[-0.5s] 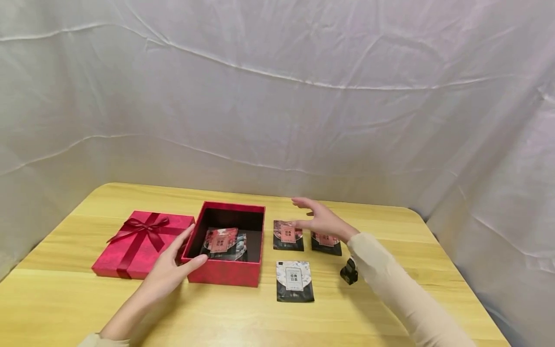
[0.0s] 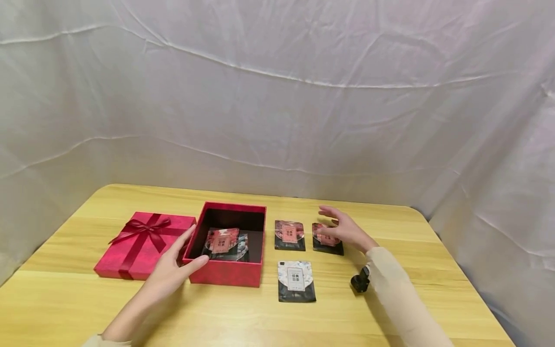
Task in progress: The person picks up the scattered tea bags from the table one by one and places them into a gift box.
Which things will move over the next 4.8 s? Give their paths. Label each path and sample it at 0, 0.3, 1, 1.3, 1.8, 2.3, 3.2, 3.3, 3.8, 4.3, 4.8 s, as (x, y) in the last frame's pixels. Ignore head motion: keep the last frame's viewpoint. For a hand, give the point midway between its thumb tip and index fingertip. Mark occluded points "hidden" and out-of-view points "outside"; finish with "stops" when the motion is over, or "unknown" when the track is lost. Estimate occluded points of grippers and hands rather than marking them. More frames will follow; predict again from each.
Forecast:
red and black tea bag: (327, 238) (327, 238) (327, 238) (327, 238) (328, 235) (321, 231) (313, 233) (313, 234) (310, 237) (304, 238) (293, 236)
right hand: (320, 219) (332, 226) (333, 235) (332, 236) (332, 234) (326, 232) (317, 236) (317, 236) (315, 239) (310, 238) (299, 233)

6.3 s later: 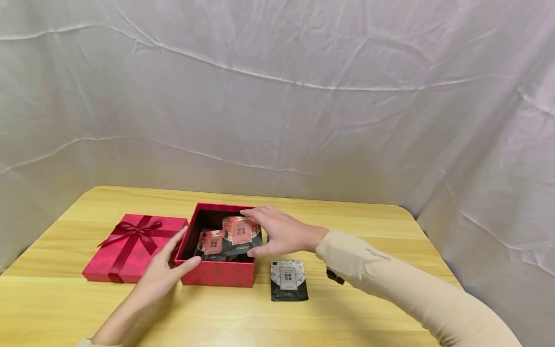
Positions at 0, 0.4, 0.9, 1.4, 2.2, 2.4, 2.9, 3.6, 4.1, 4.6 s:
red and black tea bag: (242, 234) (236, 229) (226, 227) (221, 228) (229, 251) stops
right hand: (246, 231) (239, 225) (230, 224) (225, 226) (231, 220) (236, 218) (253, 223) (278, 250) (292, 272) (297, 280)

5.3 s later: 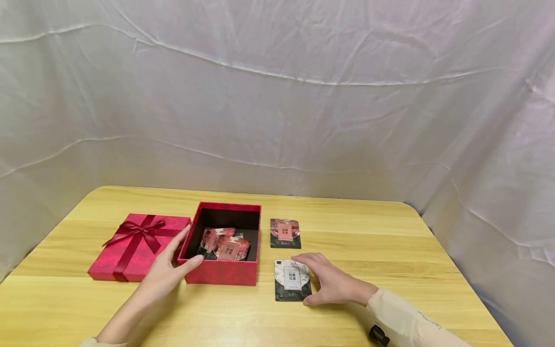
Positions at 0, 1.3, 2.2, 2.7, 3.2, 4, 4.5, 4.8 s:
white and black tea bag: (292, 280) (297, 269) (299, 253) (296, 244) (290, 233) (272, 224) (254, 223) (238, 220)
right hand: (300, 279) (305, 268) (307, 252) (306, 241) (300, 230) (280, 220) (260, 219) (243, 214)

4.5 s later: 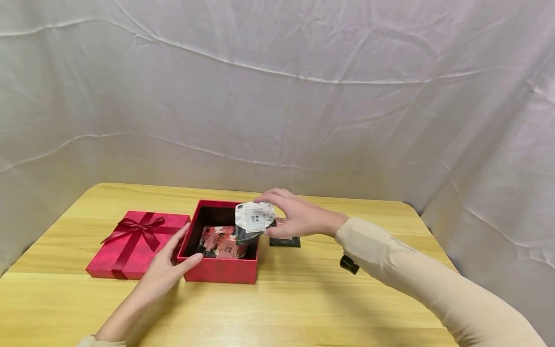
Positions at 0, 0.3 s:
white and black tea bag: (255, 221) (239, 218)
right hand: (260, 217) (244, 212)

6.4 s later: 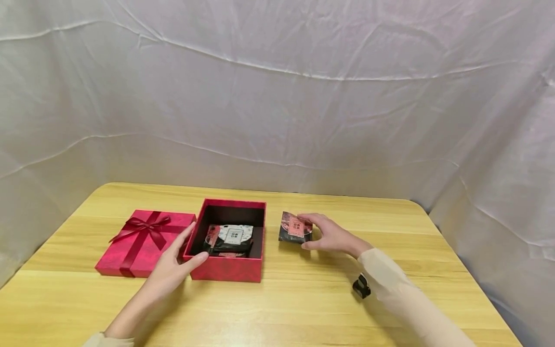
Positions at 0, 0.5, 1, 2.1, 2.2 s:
red and black tea bag: (296, 227) (294, 234) (299, 237) (275, 228) (271, 230)
right hand: (302, 229) (300, 237) (305, 240) (282, 229) (278, 230)

